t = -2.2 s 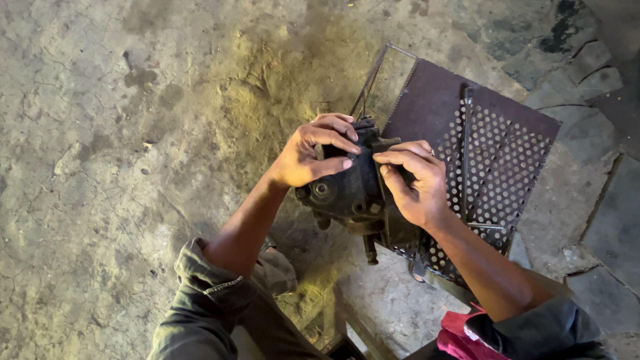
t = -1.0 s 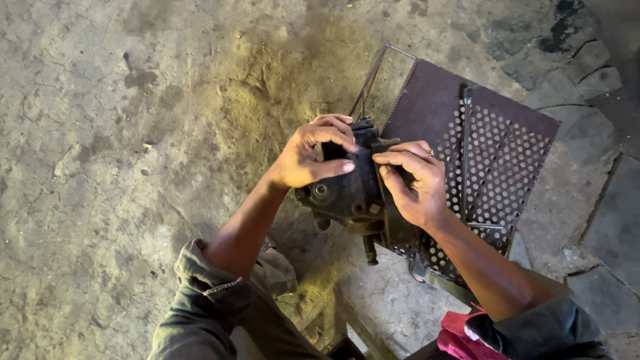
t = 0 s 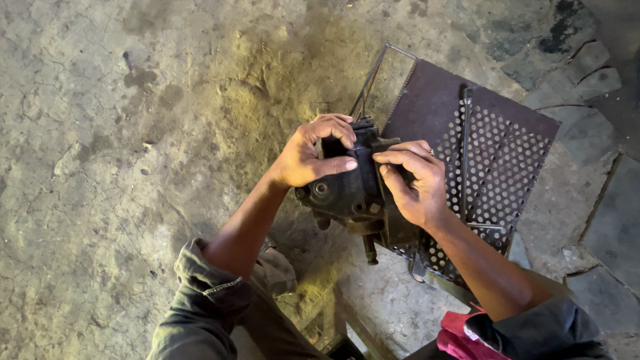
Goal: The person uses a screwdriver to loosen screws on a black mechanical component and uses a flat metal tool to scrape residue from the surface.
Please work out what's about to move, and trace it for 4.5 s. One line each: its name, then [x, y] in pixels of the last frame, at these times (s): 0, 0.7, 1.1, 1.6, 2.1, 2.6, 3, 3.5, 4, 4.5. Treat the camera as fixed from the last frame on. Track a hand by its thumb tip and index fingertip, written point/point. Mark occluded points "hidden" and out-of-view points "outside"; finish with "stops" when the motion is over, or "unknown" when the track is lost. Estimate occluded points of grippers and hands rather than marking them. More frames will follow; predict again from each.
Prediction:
dark hex-head bolt: [351, 155] [352, 155] [351, 156] [350, 148] [342, 135] [360, 161] [369, 167] [468, 129] [421, 163] hidden
left hand: [353, 168]/[353, 150] [349, 168]/[355, 150] [345, 169]/[355, 151] [351, 160]/[352, 146] [342, 147]/[344, 129] [359, 173]/[365, 125] [365, 172]/[371, 128] [315, 168]/[318, 162] [306, 172]/[309, 164] [313, 194]/[316, 182]
right hand: [384, 165]/[379, 156] [383, 165]/[379, 156] [384, 165]/[379, 156] [384, 165]/[379, 157] [379, 171]/[381, 151] [360, 174]/[364, 152] [363, 173]/[375, 162] [459, 136]/[461, 124] [427, 166]/[428, 150] [427, 139]/[431, 140]

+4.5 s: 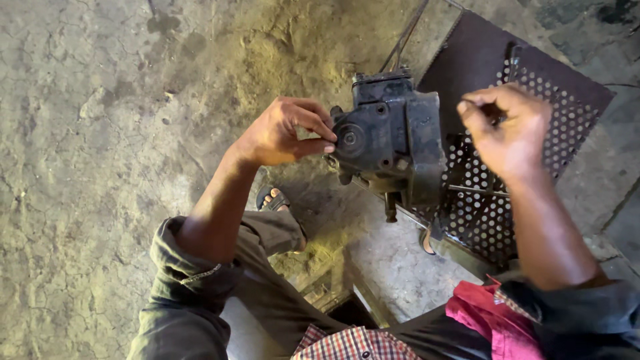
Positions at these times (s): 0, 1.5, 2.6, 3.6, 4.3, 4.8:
dark hex-head bolt: [329, 143] [324, 125] [325, 129] stops
left hand: [331, 150]/[335, 138] [328, 142]/[324, 122] [326, 144]/[328, 124] [332, 142]/[323, 124] [332, 145]/[321, 128] [329, 143]/[330, 131]
right hand: [463, 101]/[468, 101] [419, 108]/[422, 103] [418, 110]/[421, 104] stops

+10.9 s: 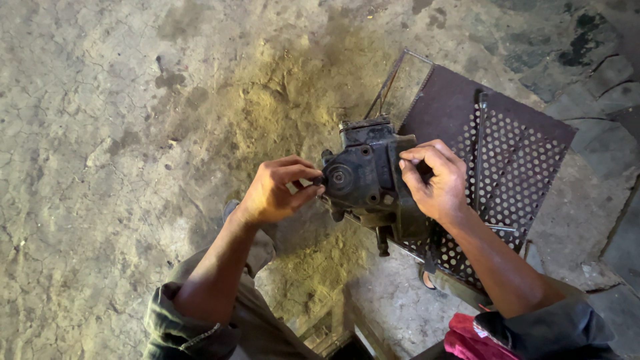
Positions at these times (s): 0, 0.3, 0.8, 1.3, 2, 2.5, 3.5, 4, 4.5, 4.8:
dark hex-head bolt: [319, 181] [318, 183] [316, 174] [345, 176] [393, 185] [437, 175] hidden hidden [444, 186] hidden
left hand: [319, 189]/[319, 175] [319, 190]/[316, 178] [315, 177]/[309, 165] [355, 185]/[345, 168] [362, 199]/[360, 179] [329, 197]/[335, 171] [335, 192]/[332, 171] [325, 187]/[328, 167] [349, 186]/[341, 166] [345, 183]/[331, 167]
right hand: [405, 160]/[405, 156] [404, 160]/[404, 156] [403, 160]/[404, 156] [378, 181]/[384, 162] [396, 184]/[401, 171] [448, 179]/[447, 160] [372, 210]/[379, 171] [444, 145]/[451, 134] [475, 174]/[484, 163] [448, 197]/[467, 188]

